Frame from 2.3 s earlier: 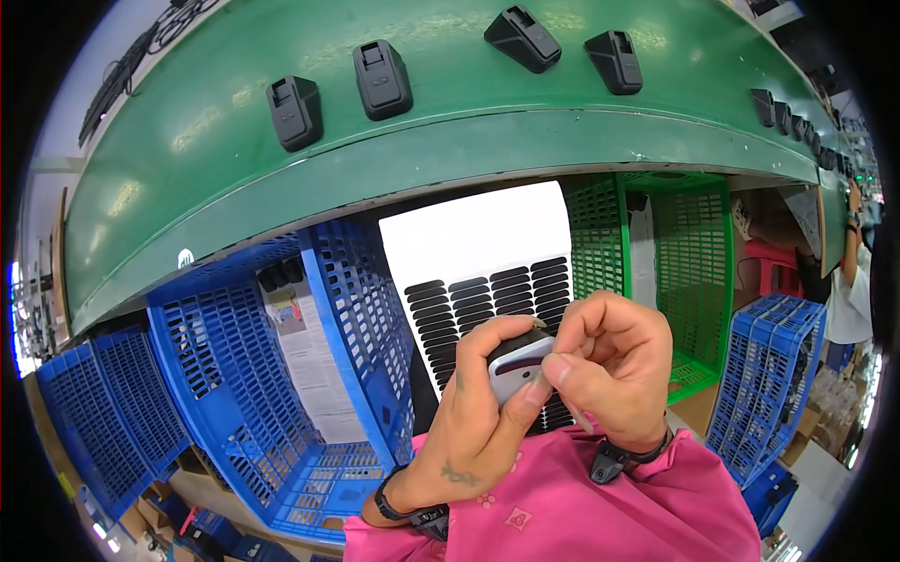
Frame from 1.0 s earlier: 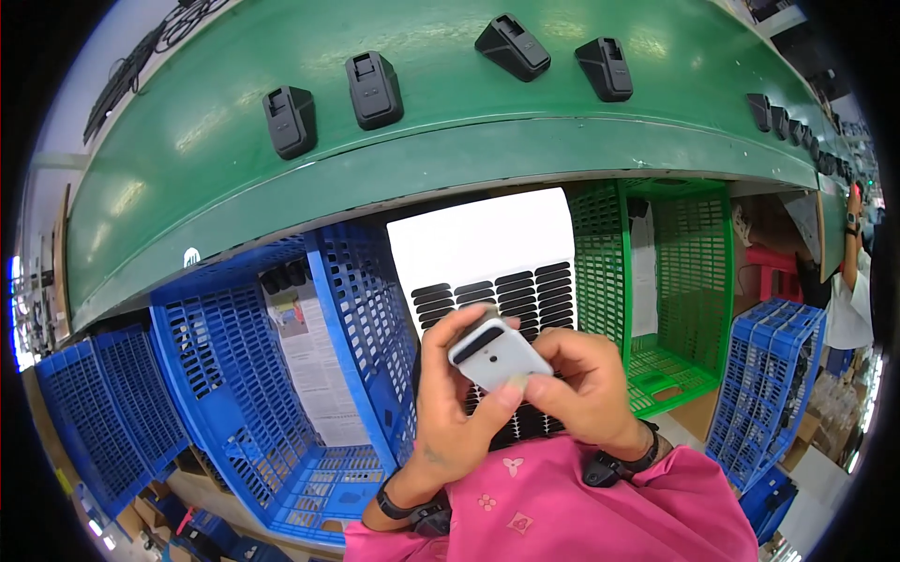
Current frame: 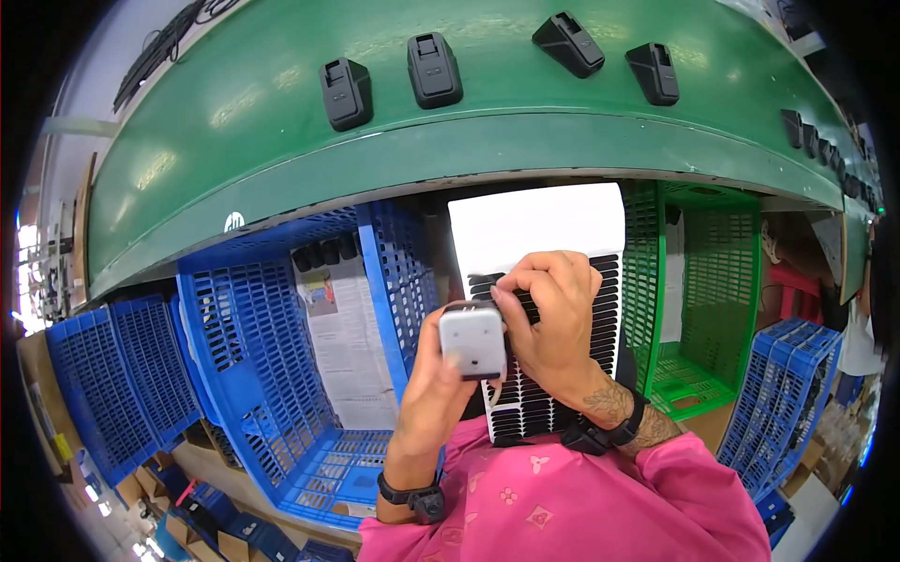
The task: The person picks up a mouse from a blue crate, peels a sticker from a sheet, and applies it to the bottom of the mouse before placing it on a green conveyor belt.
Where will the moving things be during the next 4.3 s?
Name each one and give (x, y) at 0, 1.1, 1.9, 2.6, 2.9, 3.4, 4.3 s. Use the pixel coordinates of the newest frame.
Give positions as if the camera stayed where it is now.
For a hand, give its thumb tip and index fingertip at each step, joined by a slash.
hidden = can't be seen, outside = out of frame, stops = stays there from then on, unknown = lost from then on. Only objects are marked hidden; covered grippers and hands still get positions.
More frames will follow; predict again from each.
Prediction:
black mouse-like device with grey base: (472, 340) (539, 389) (567, 374) (571, 373) (570, 373) (566, 374) (565, 360)
black oblong sticker: hidden (573, 327) (582, 371) (577, 371) (575, 369) (568, 368) (562, 358)
left hand: (421, 349)/(474, 306) (557, 401)/(562, 332) (575, 386)/(557, 321) (586, 386)/(570, 325) (583, 386)/(568, 324) (557, 394)/(564, 322) (561, 381)/(560, 316)
right hand: (515, 293)/(519, 284) (611, 328)/(617, 311) (617, 370)/(619, 363) (611, 372)/(614, 362) (608, 370)/(615, 362) (596, 370)/(605, 362) (590, 356)/(604, 349)

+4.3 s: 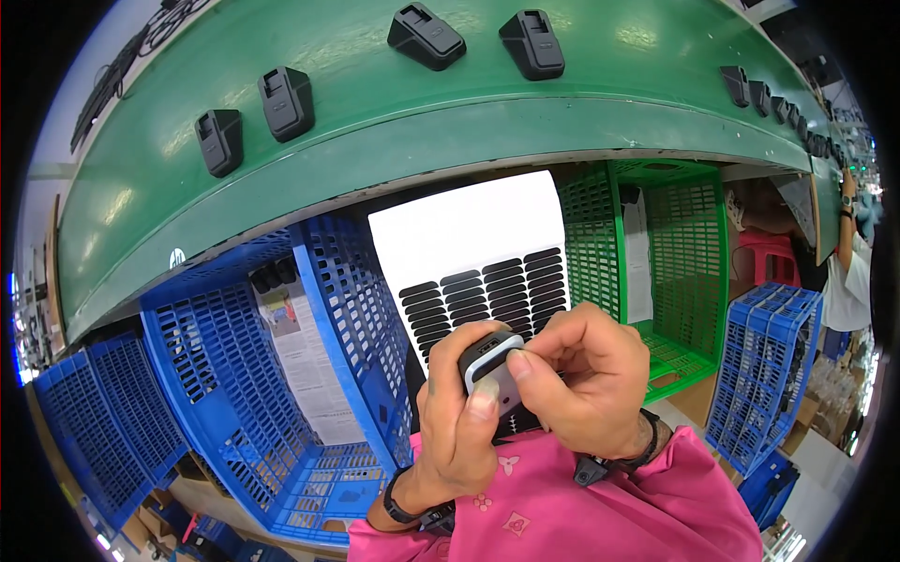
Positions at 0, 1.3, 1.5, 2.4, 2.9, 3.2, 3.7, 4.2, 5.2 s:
black mouse-like device with grey base: (492, 368) (247, 317) (308, 302) hidden hidden hidden hidden hidden hidden
black mouse-like device with grey base: (219, 142) (219, 142) (219, 142) (219, 142) (186, 154) (320, 266) (442, 303) (509, 339) (515, 345)
black oblong sticker: hidden hidden hidden hidden hidden hidden (527, 256) (524, 342) (517, 339)
left hand: (488, 391)/(485, 321) (279, 326)/(257, 303) (315, 297)/(311, 304) (293, 299)/(294, 301) (202, 145)/(172, 124) (295, 270)/(287, 208) (459, 311)/(435, 256) (527, 357)/(509, 289) (531, 355)/(515, 295)
right hand: (520, 360)/(536, 351) (536, 280)/(524, 281) (677, 200)/(661, 204) (659, 314)/(656, 319) (553, 288)/(563, 254) (542, 277)/(557, 249) (543, 270)/(556, 260) (567, 339)/(574, 332) (558, 334)/(561, 325)

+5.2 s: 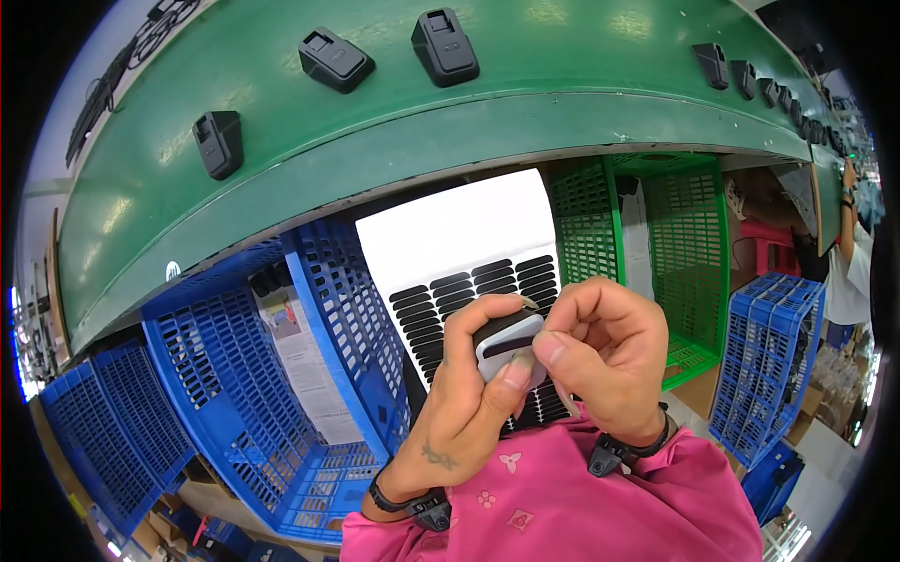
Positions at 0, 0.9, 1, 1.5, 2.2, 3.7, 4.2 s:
black mouse-like device with grey base: (509, 348) (485, 339) (484, 338) (468, 390) (422, 358) (491, 359) (492, 357)
black oblong sticker: (508, 346) (473, 322) (473, 322) (455, 358) (433, 401) hidden hidden
left hand: (524, 360)/(507, 298) (491, 343)/(470, 282) (490, 342)/(468, 280) (486, 408)/(469, 332) (399, 371)/(417, 319) (503, 389)/(471, 308) (498, 380)/(474, 309)
right hand: (550, 340)/(553, 330) (575, 291)/(583, 291) (556, 310)/(564, 309) (490, 364)/(489, 343) (494, 307)/(501, 302) (538, 359)/(538, 353) (526, 357)/(527, 348)

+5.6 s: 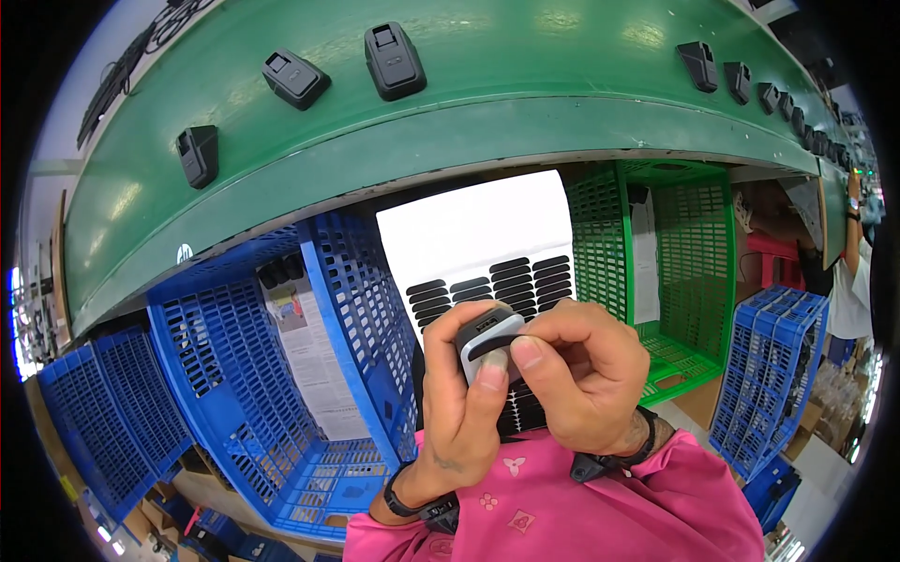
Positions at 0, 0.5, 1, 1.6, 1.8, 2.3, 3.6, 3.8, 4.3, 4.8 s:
black mouse-like device with grey base: (491, 344) (479, 332) (479, 334) (481, 335) (480, 336) (474, 342) (458, 353) (429, 367) (243, 324) (307, 296)
black oblong sticker: hidden hidden hidden hidden hidden (489, 381) (476, 396) hidden hidden hidden
black oblong sticker: (492, 344) (487, 330) (484, 332) (481, 328) (480, 328) (468, 316) (458, 322) hidden hidden hidden
left hand: (498, 361)/(481, 302) (480, 351)/(469, 295) (481, 352)/(476, 301) (477, 347)/(475, 296) (477, 351)/(475, 297) (440, 335)/(475, 296) (404, 353)/(453, 294) (442, 394)/(426, 303) (300, 326)/(268, 300) (321, 300)/(310, 297)
right hand: (522, 346)/(528, 336) (521, 342)/(521, 318) (517, 332)/(522, 310) (513, 333)/(527, 320) (513, 329)/(525, 315) (536, 303)/(529, 280) (483, 298)/(477, 306) (462, 309)/(458, 320) (463, 288)/(456, 283) (696, 169)/(666, 178)

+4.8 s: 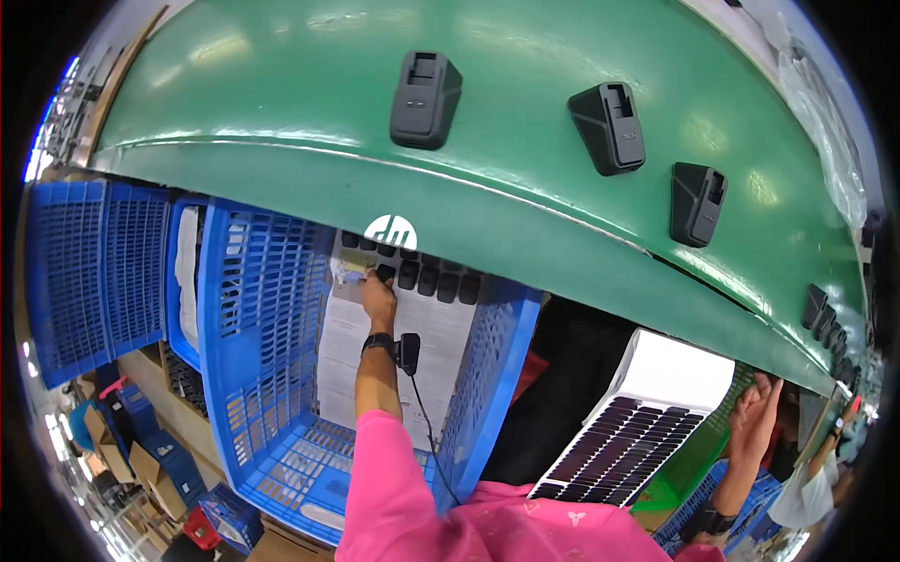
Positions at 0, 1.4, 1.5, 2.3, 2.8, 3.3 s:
black mouse-like device with grey base: (385, 274) (435, 300) stops
black mouse-like device with grey base: (425, 100) (464, 162) (576, 323) (645, 453) (655, 475) (652, 471)
black oblong sticker: hidden hidden hidden (693, 470) (689, 490) (683, 483)
left hand: (390, 281)/(379, 271) (518, 157)/(473, 77) (636, 353)/(578, 223) (663, 474)/(666, 425) (674, 493)/(679, 449) (673, 489)/(674, 447)
right hand: (778, 382)/(757, 374) (671, 430)/(702, 413) (666, 428)/(697, 410) (706, 471)/(708, 464) (704, 491)/(705, 486) (698, 484)/(699, 480)

